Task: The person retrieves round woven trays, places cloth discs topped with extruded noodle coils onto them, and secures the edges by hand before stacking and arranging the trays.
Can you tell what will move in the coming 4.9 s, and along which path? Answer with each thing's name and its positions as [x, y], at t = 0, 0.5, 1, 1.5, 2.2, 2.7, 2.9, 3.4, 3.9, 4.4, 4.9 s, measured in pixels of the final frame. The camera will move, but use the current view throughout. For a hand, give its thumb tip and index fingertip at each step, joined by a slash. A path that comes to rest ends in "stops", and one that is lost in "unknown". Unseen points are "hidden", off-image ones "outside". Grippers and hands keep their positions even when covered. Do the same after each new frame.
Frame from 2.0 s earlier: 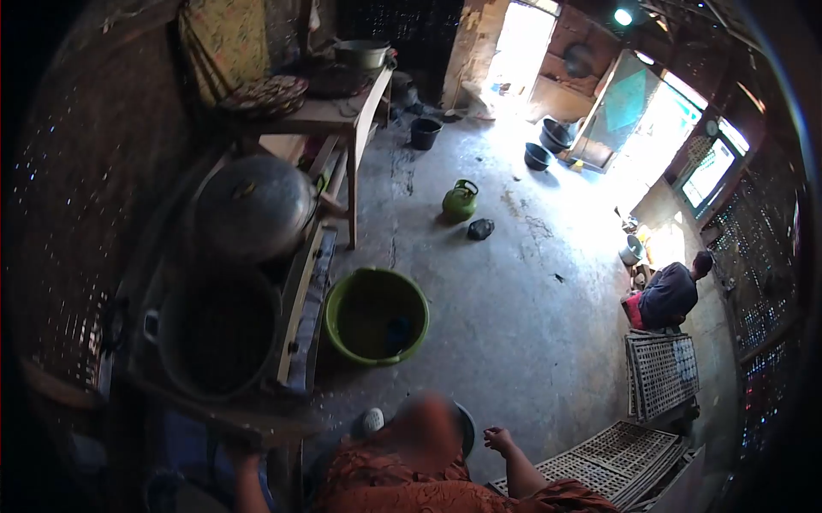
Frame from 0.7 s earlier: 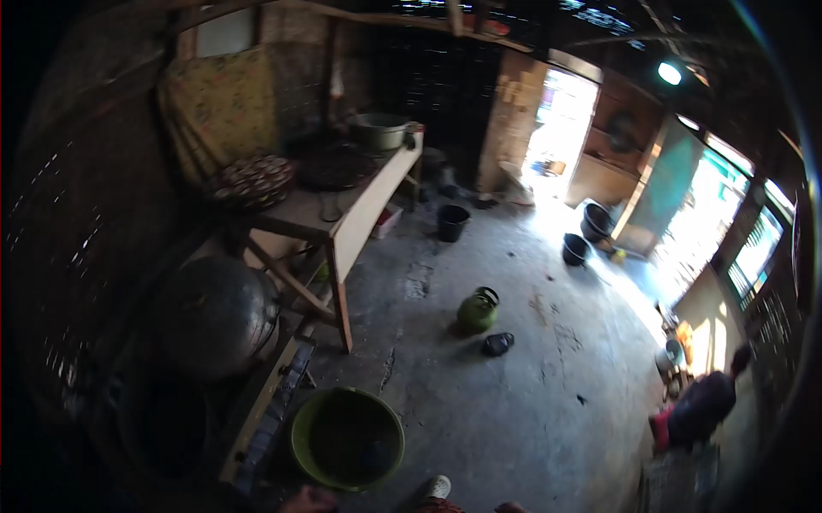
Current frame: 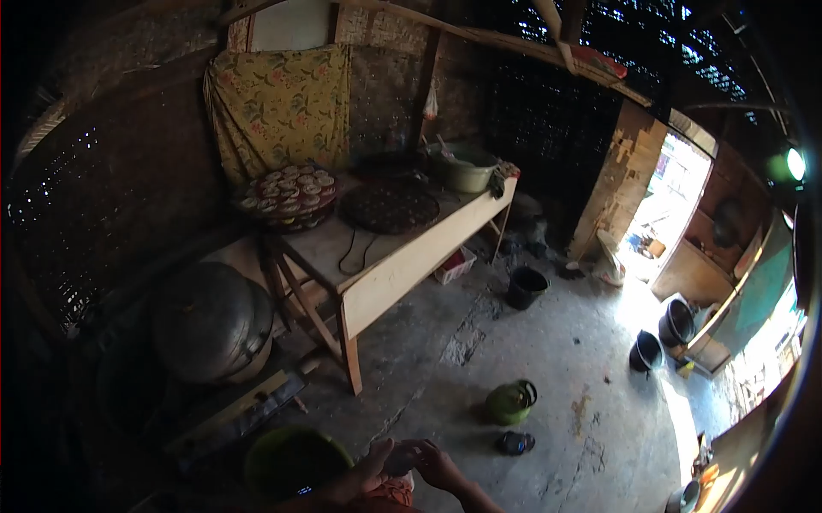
large dark woven bamboo tray: [389, 205] [389, 205] [389, 205] [389, 205] [394, 200] [348, 158] [325, 181] [326, 195] [331, 199] [345, 196] [402, 184]
small blue plastic spacer: [401, 459] [469, 309] [455, 213] [433, 187] [429, 185] [427, 187] [429, 194] [421, 180] [426, 177] [432, 175] [438, 172]
small bright pink plastic spacer: hidden hidden [451, 210] [430, 186] [427, 183] [429, 185] [431, 193] [425, 195] stops
small maroon plastic spacer: hidden [457, 314] [415, 225] [335, 239] [352, 208] stops
small reddish-brown plastic spacer: hidden hidden [416, 236] [336, 246] [342, 232] stops
left hand: [388, 439]/[401, 445] [457, 297]/[456, 301] [405, 221]/[415, 224] [332, 233]/[326, 239] [380, 224]/[371, 226] [381, 164]/[367, 164] [384, 188]/[365, 192] [387, 203]/[367, 207] [393, 210]/[375, 210] [394, 211]/[378, 212] [398, 195]/[390, 199]
right hand: [410, 457]/[406, 443] [471, 299]/[471, 298] [456, 210]/[454, 208] [434, 187]/[430, 187] [429, 182]/[426, 183] [426, 181]/[425, 181] [430, 191]/[428, 190] [420, 177]/[419, 180] [405, 181]/[406, 182] [393, 172]/[394, 172] [428, 167]/[426, 171]

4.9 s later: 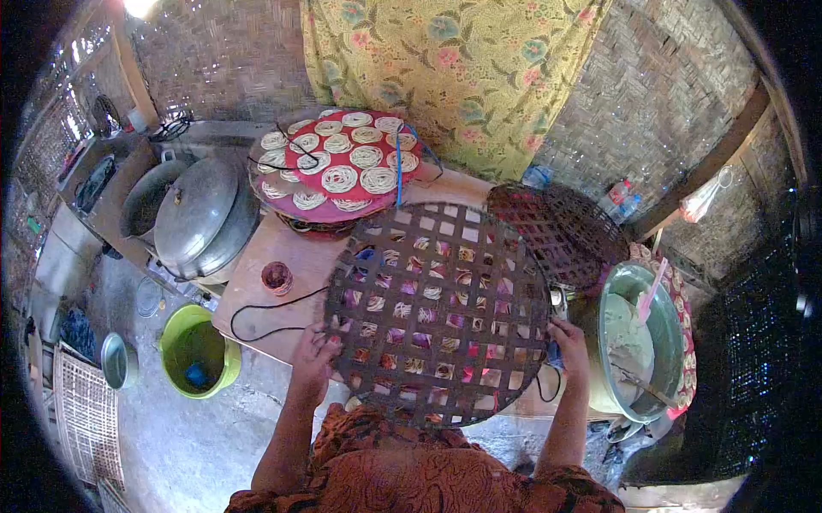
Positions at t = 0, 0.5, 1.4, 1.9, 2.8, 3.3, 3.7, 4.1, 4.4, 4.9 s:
large dark woven bamboo tray: [439, 313] [426, 309] [426, 312] [437, 291] [183, 243] [243, 166] [259, 171] [247, 188] [232, 191] [392, 198]
smaller brown woven bamboo tray: [586, 224] [586, 224] [586, 224] [586, 224] [589, 213] [467, 287] [433, 316] [426, 316] [425, 316] [447, 311]
small blue plastic spacer: [554, 350] [529, 348] [524, 350] [581, 312] [591, 232] [519, 405] [466, 417] [458, 416] [468, 422] [502, 424]
left hand: [337, 342]/[335, 327] [338, 323]/[333, 311] [338, 324]/[334, 313] [316, 319]/[316, 294] [124, 385]/[121, 359] [136, 284]/[140, 261] [146, 267]/[149, 246] [141, 274]/[144, 256] [135, 287]/[137, 268] [253, 250]/[258, 223]
right hand: [551, 325]/[544, 324] [525, 325]/[522, 322] [521, 328]/[522, 324] [588, 278]/[574, 276] [600, 227]/[597, 224] [528, 374]/[522, 365] [471, 394]/[470, 386] [467, 390]/[465, 387] [478, 394]/[476, 393] [523, 400]/[512, 399]

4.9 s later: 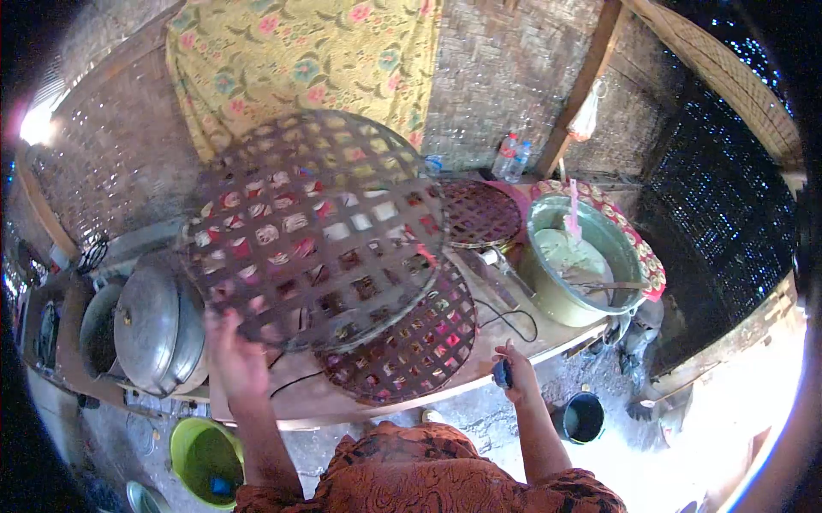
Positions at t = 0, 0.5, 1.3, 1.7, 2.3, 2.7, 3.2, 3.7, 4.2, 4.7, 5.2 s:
large dark woven bamboo tray: [317, 231] [435, 204] [419, 211] stops
purple-pink cloth disc with noodle coils: hidden [566, 202] [566, 202] [566, 202] [566, 212] [562, 215] [561, 214] [604, 180] [609, 187] [425, 311] [394, 317]
small blue plastic spacer: [502, 373] [525, 331] stops
left hand: [228, 314]/[222, 292] [419, 214]/[405, 215] [509, 175]/[492, 161] [619, 173]/[616, 172] [551, 185]/[543, 182] [540, 189]/[533, 187] [539, 187]/[530, 184] [596, 155]/[585, 154] [597, 134]/[572, 132] [345, 322]/[322, 314] [316, 336]/[307, 342]
right hand: [508, 344]/[498, 350] [536, 320]/[528, 319] [648, 323]/[644, 321] [648, 220]/[646, 218] [596, 202]/[597, 205] [597, 202]/[597, 205] [594, 203]/[595, 204] [626, 162]/[625, 163] [645, 139]/[639, 140] [490, 238]/[491, 236] [453, 255]/[457, 252]

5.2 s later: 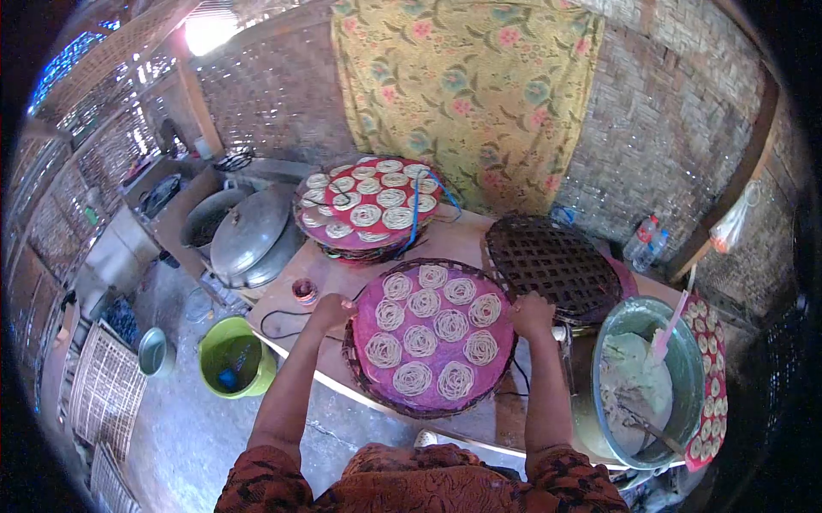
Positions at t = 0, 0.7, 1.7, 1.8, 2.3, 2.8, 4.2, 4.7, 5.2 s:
large dark woven bamboo tray: [554, 268] [554, 268] [554, 268] [554, 268] [554, 268] [554, 268] [554, 251] [462, 283] [364, 193]
small blue plastic spacer: [546, 421] [546, 421] [377, 386] stops
small maroon plastic spacer: [303, 289] [303, 289] [301, 287] [300, 285] [366, 293] [506, 291] stops
small reddish-brown plastic spacer: hidden [308, 291] [299, 289] [296, 285] [346, 290] [351, 279] [365, 289] stops
left hand: [356, 311]/[348, 312] [288, 290]/[282, 266] [298, 299]/[297, 272] [296, 297]/[296, 272] [349, 301]/[350, 264] [353, 294]/[349, 262] [353, 285]/[350, 258] [321, 255]/[342, 249] [248, 235]/[253, 221]
right hand: [512, 310]/[521, 310] [564, 396]/[566, 394] [385, 375]/[390, 373] [386, 379]/[390, 372] [369, 285]/[372, 281] [506, 287]/[511, 289] [588, 281]/[588, 275] [519, 367]/[529, 348] [508, 286]/[517, 289]

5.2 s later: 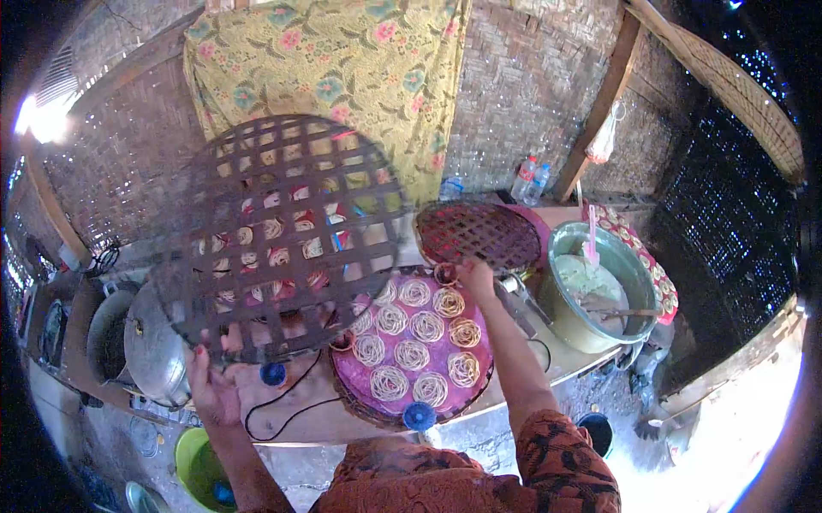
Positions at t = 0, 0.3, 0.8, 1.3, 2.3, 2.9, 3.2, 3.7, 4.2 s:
large dark woven bamboo tray: [283, 239] [228, 270] [272, 264] [377, 297] [411, 343] [413, 343] stops
small maroon plastic spacer: [446, 273] [458, 260] [456, 277] hidden hidden hidden hidden hidden hidden
left hand: [203, 349]/[193, 328] [176, 386]/[165, 370] [203, 374]/[191, 352] [289, 387]/[276, 359] [335, 384]/[335, 369] [326, 392]/[315, 374] [300, 361]/[285, 339] [534, 341]/[518, 320] [649, 285]/[645, 281]
right hand: [457, 267]/[465, 265] [465, 262]/[468, 262] [481, 272]/[487, 275] [527, 265]/[501, 268] [502, 332]/[497, 325] [524, 350]/[531, 342] [539, 392]/[543, 387] [625, 426]/[624, 424] [667, 408]/[664, 409]

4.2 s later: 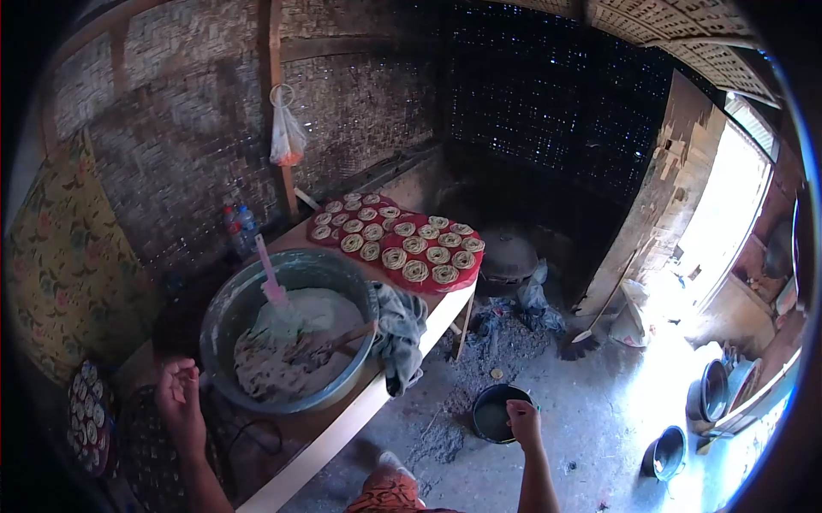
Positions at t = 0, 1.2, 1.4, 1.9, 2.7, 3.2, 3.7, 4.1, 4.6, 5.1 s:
red cloth disc with noodle coils: [430, 253] [432, 257] [432, 253] [434, 235] [188, 322] [135, 466] [151, 463] [155, 463] [147, 470] [147, 470]
small blue plastic spacer: [132, 511] [132, 511] [132, 511] [132, 511] [132, 511] [132, 511] [132, 511] [132, 511] [132, 511] [115, 494]
left hand: [189, 373]/[188, 367] [387, 223]/[381, 223] [389, 224]/[383, 226] [397, 204]/[391, 201] [73, 285]/[70, 285] unknown
right hand: [511, 406]/[509, 406] [479, 271]/[478, 276] [477, 269]/[476, 274] [476, 249]/[476, 252] [295, 188]/[283, 183] [139, 406]/[145, 407] [173, 429]/[178, 431] [186, 442]/[193, 443] [116, 473]/[119, 468] [113, 487]/[113, 485]

